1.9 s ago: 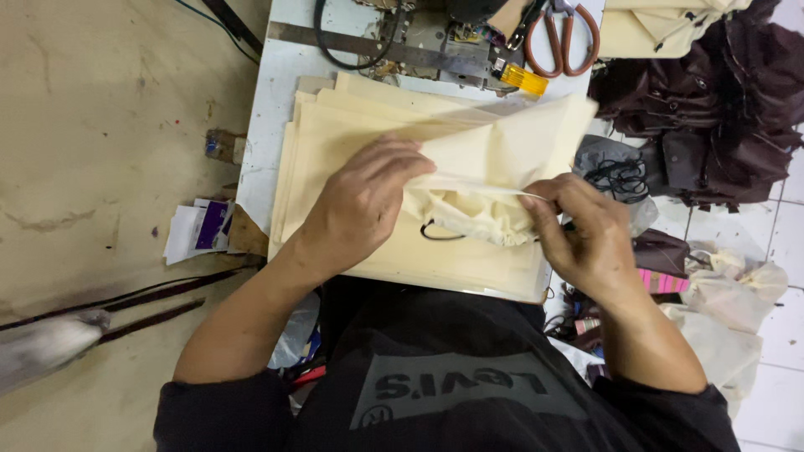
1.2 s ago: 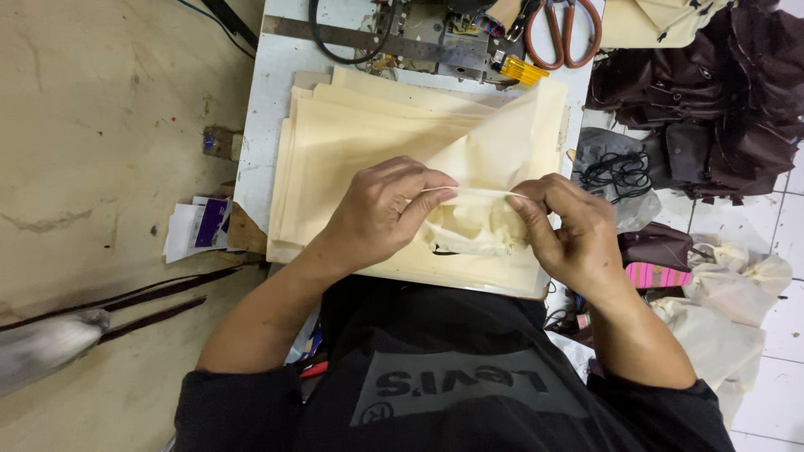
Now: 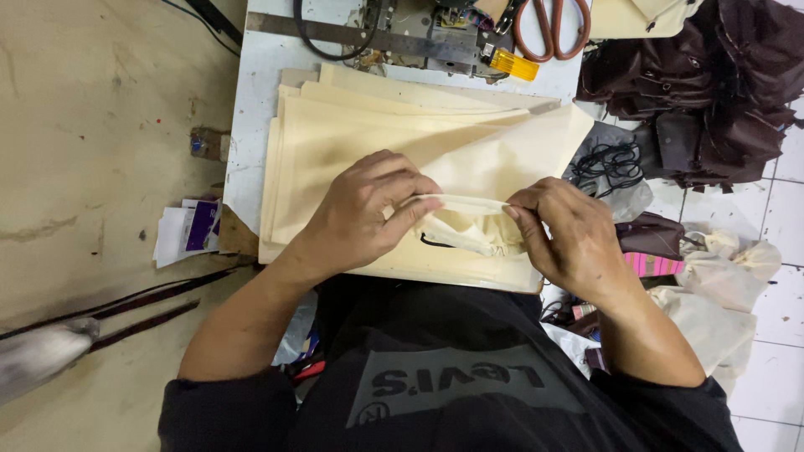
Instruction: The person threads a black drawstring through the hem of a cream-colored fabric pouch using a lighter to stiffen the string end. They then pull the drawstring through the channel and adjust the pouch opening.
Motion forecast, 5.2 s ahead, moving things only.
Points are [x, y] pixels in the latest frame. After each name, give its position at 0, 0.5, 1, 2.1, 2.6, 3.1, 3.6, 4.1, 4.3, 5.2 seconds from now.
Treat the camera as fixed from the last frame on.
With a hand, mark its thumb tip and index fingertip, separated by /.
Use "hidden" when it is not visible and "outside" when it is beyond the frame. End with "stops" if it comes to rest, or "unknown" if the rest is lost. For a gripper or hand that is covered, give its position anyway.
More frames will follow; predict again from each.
cream fabric pouch: [496, 178] [490, 172] [485, 183] [496, 189] [490, 193] [494, 201] [492, 194] [499, 197] [499, 200] [504, 206]
black drawstring: [435, 242] [442, 244] hidden [478, 243] [453, 226] hidden hidden hidden hidden hidden
left hand: [437, 205]/[438, 192] [438, 203]/[443, 199] [452, 210]/[458, 202] [442, 197]/[451, 194] [440, 187]/[455, 178] [457, 192]/[462, 189] [452, 189]/[456, 180] [465, 199]/[466, 192] [465, 200]/[469, 194] [490, 194]/[489, 184]
right hand: [514, 204]/[517, 214] [508, 217]/[513, 214] [473, 235]/[480, 203] [515, 212]/[511, 202] [519, 193]/[512, 193] [503, 204]/[506, 205] [522, 185]/[521, 194] [523, 185]/[521, 198] [523, 187]/[522, 204] [508, 194]/[503, 202]

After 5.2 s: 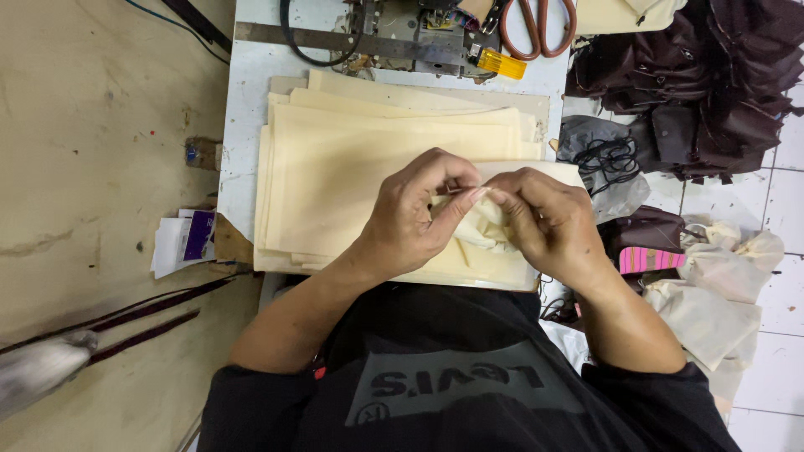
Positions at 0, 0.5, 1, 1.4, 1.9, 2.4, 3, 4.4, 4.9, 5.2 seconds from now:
cream fabric pouch: [492, 205] [494, 208] [492, 208] [494, 206] [493, 210] [488, 223] [484, 238] [372, 209] [372, 219] [365, 219]
black drawstring: hidden [448, 198] [441, 198] [442, 202] [443, 207] [444, 212] hidden [488, 211] [422, 213] [422, 194]
metal threading needle: hidden [471, 184] hidden hidden hidden hidden [467, 206] hidden hidden hidden
left hand: [477, 193]/[475, 183] [471, 197]/[471, 177] [462, 199]/[467, 180] [466, 203]/[470, 198] [471, 201]/[474, 199] [480, 212]/[473, 178] [482, 210]/[480, 202] [357, 180]/[334, 188] [354, 200]/[343, 214] [350, 205]/[342, 212]
right hand: [496, 192]/[492, 201] [513, 179]/[506, 184] [516, 185]/[508, 184] [512, 194]/[509, 202] [508, 193]/[501, 198] [506, 200]/[499, 198] [499, 202]/[488, 174] [521, 193]/[518, 191] [429, 223]/[422, 208] [414, 230]/[409, 214]

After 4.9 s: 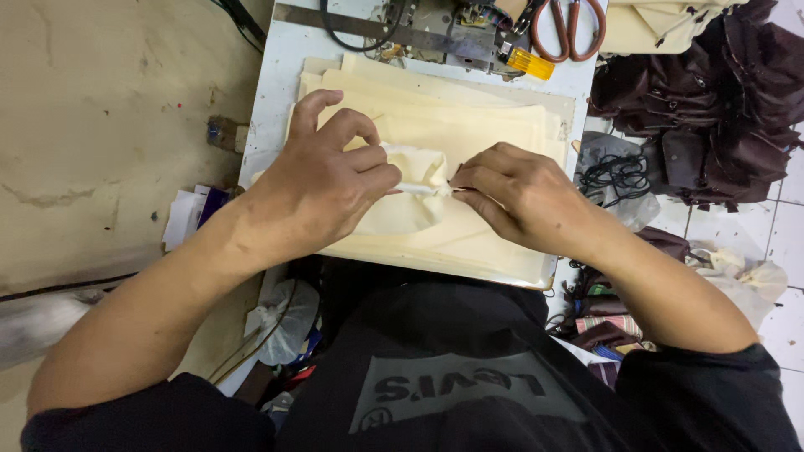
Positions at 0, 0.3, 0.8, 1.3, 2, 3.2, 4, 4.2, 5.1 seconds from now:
cream fabric pouch: [404, 191] [396, 192] [370, 190] [348, 171] [368, 181] [375, 139] [380, 163] [364, 153] [319, 82]
black drawstring: [455, 188] [455, 170] [455, 180] [467, 177] [484, 181] [500, 162] [493, 193] [490, 179] [457, 161]
metal threading needle: hidden hidden [475, 185] [522, 166] [535, 175] hidden hidden hidden [475, 87]
left hand: [389, 170]/[377, 182] [384, 175]/[376, 180] [316, 163]/[334, 179] [269, 140]/[297, 152] [324, 158]/[317, 158] [341, 170]/[378, 167] [418, 283]/[407, 278] [407, 255]/[393, 261] [290, 169]/[333, 87]
right hand: [461, 198]/[454, 185] [442, 208]/[439, 192] [502, 170]/[483, 183] [569, 162]/[547, 166] [588, 170]/[564, 171] [447, 97]/[419, 84] [445, 106]/[444, 108] [459, 122]/[424, 83] [532, 189]/[534, 188]

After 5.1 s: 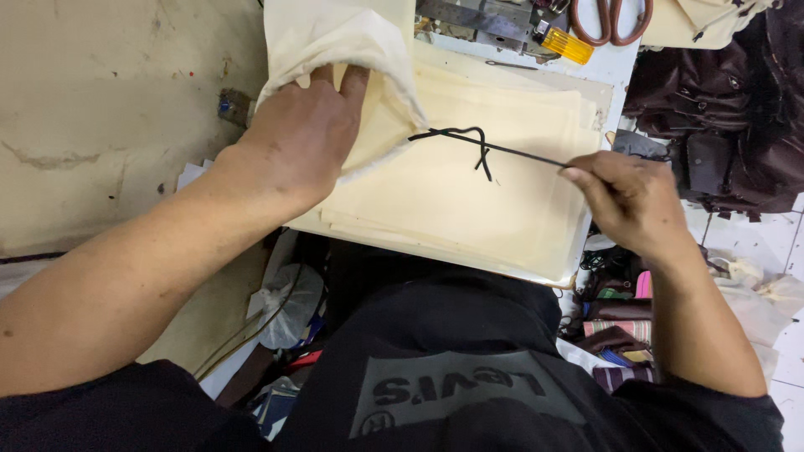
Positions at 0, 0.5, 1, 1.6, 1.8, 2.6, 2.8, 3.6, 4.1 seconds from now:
cream fabric pouch: [342, 50] [351, 46] [341, 46] [353, 66] [348, 86] [352, 87] [382, 100] [370, 72] [359, 83]
black drawstring: [484, 144] [484, 156] [491, 157] [468, 169] [448, 165] [477, 154] [485, 151] [478, 158] hidden
left hand: [305, 145]/[356, 57] [315, 127]/[336, 105] [360, 161]/[352, 112] [380, 180]/[378, 168] [363, 241]/[372, 196] [396, 211]/[395, 209] [397, 233]/[388, 246] [325, 133]/[322, 108] [276, 146]/[275, 116]
right hand: [565, 178]/[566, 178] [592, 207]/[596, 219] [564, 212]/[570, 178] [439, 174]/[450, 115] [415, 172]/[420, 123] [421, 130]/[401, 93] [485, 58]/[468, 40] [490, 104]/[462, 83] [444, 152]/[451, 108]

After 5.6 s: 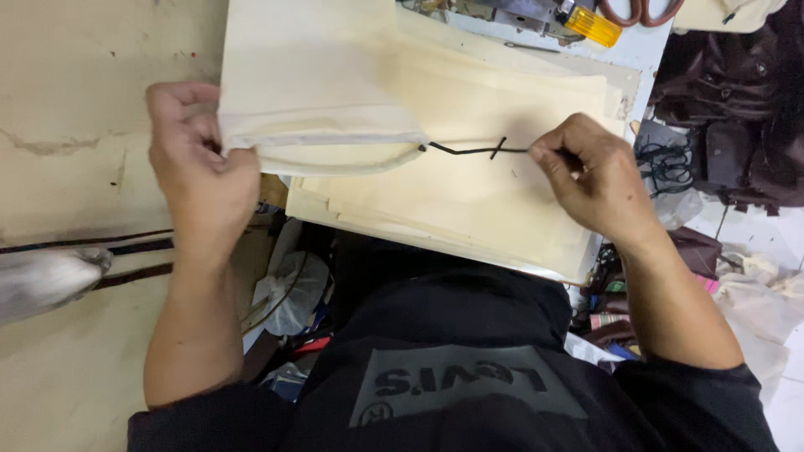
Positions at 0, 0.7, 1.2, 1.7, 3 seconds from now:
cream fabric pouch: [314, 82] [331, 84] [342, 85] [342, 94] [373, 112]
black drawstring: [490, 151] [473, 139] [583, 189] [472, 141] [513, 157]
left hand: [233, 146]/[212, 101] [255, 147]/[223, 108] [267, 162]/[251, 115] [267, 176]/[257, 125] [402, 220]/[348, 126]
right hand: [540, 152]/[540, 155] [493, 136]/[502, 146] [460, 132]/[464, 131] [487, 142]/[482, 137] [501, 166]/[500, 149]

